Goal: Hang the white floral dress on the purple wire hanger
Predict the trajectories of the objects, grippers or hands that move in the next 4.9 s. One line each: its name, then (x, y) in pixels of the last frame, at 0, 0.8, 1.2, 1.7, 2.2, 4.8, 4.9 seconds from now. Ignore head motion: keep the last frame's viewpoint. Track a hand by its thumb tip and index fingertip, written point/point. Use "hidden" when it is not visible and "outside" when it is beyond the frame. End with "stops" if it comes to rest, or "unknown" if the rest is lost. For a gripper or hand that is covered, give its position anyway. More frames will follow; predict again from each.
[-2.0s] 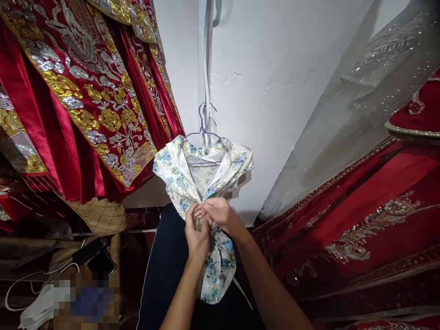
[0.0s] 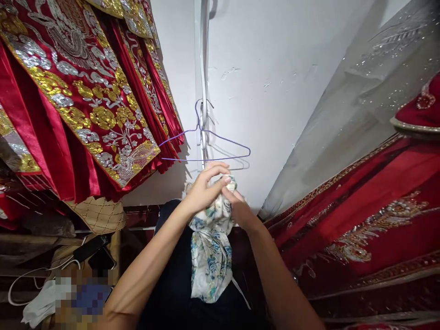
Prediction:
white floral dress: (212, 234) (207, 218) (209, 221) (209, 212) (211, 210) (205, 200) (204, 206)
left hand: (228, 177)/(231, 176) (166, 188)/(166, 187) (162, 186)/(160, 188) (165, 152)/(171, 146) (167, 151)/(169, 150) (196, 199)/(193, 187) (193, 204)/(191, 194)
right hand: (218, 191)/(212, 188) (233, 166)/(226, 166) (236, 167)/(229, 165) (241, 162)/(244, 138) (249, 156)/(249, 147) (231, 165)/(231, 132) (228, 178)/(227, 147)

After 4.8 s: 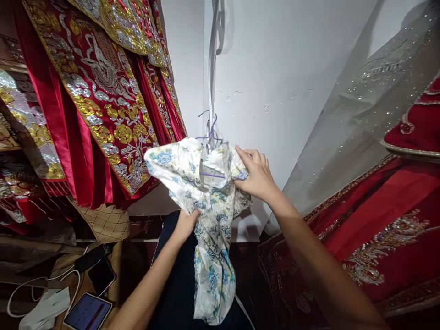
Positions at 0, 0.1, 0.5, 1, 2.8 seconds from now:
white floral dress: (210, 211) (209, 217) (208, 214) (209, 212) (214, 226)
left hand: (201, 210)/(198, 198) (198, 215)/(195, 205) (197, 229)/(190, 217) (211, 231)/(215, 226) (166, 195)/(166, 198)
right hand: (235, 177)/(235, 147) (233, 190)/(232, 161) (211, 226)/(213, 240) (216, 227)/(219, 238) (220, 222)/(218, 232)

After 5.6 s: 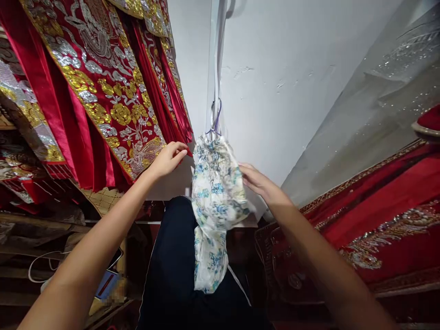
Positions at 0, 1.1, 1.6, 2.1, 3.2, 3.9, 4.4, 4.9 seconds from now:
white floral dress: (214, 206) hidden hidden (205, 199) (209, 197) (218, 207) (213, 203) (216, 208)
right hand: (242, 163)/(237, 163) (286, 198)/(251, 198) (241, 209)/(232, 213) (211, 208)/(215, 221) (210, 175)/(207, 181) (220, 143)/(218, 150) (229, 176)/(230, 184) (222, 207)/(223, 218)

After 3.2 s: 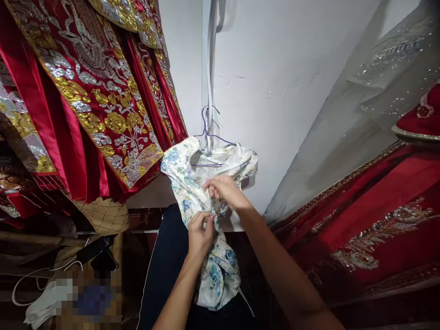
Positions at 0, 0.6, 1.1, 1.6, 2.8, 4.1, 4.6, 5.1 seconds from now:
white floral dress: (206, 204) (216, 214) (211, 209) (214, 214) (212, 222) (218, 212) (214, 209) (212, 235)
purple wire hanger: (208, 144) (208, 144) (208, 144) (208, 144) (208, 144) (208, 144) (203, 135) (167, 150)
left hand: (213, 218)/(214, 222) (207, 150)/(210, 144) unknown
right hand: (206, 181)/(203, 187) (215, 149)/(213, 156) (226, 181)/(227, 189) (220, 214)/(221, 224) (230, 168)/(229, 170) (258, 154)/(256, 155) (263, 159)/(248, 159) (254, 188)/(230, 198)

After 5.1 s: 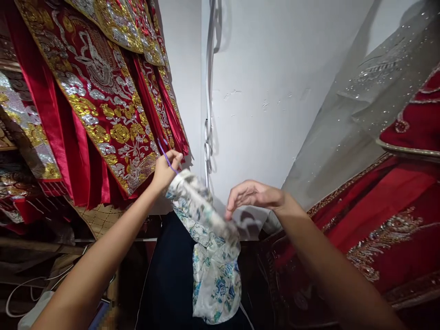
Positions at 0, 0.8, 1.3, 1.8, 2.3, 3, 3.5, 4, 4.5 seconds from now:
white floral dress: (210, 243) (207, 214) (207, 220) (210, 216) (210, 217) (218, 221) (211, 221) (214, 252) (223, 243)
purple wire hanger: (167, 159) (222, 147) (212, 158) stops
left hand: (183, 157)/(182, 161) (177, 192)/(186, 186) (194, 221)/(190, 215) (201, 231)/(195, 220) (213, 242)/(215, 245) (219, 169)/(220, 167) (156, 191)/(158, 186) (203, 211)/(207, 216) (213, 219)/(213, 231)
right hand: (249, 196)/(227, 206) (241, 171)/(246, 148) (215, 223)/(216, 223) (207, 236)/(207, 243) (211, 229)/(210, 244) (222, 168)/(219, 178) (216, 215)/(214, 227) (224, 210)/(213, 218) (234, 194)/(227, 172)

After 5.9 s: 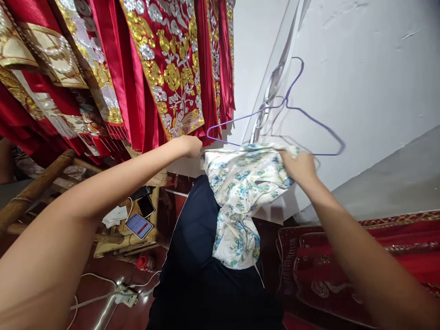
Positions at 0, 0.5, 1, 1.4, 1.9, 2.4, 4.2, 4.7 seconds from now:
white floral dress: (241, 194) (261, 205) (258, 202) (257, 201) (245, 190) (242, 189) (285, 160) (198, 197)
purple wire hanger: (280, 124) (292, 124) (286, 124) (293, 123) (302, 121) (299, 121) (367, 60) (219, 133)
left hand: (204, 150)/(200, 151) (242, 165)/(233, 163) (260, 182)/(264, 165) (237, 185)/(234, 184) (211, 139)/(221, 138) (204, 132)/(215, 130) (255, 102)/(257, 70) (257, 105)/(249, 129)
right hand: (282, 152)/(286, 160) (289, 158)/(289, 162) (281, 162)/(283, 161) (290, 164)/(297, 161) (298, 164)/(312, 168) (289, 160)/(306, 166) outside/(418, 138) (268, 185)/(303, 134)

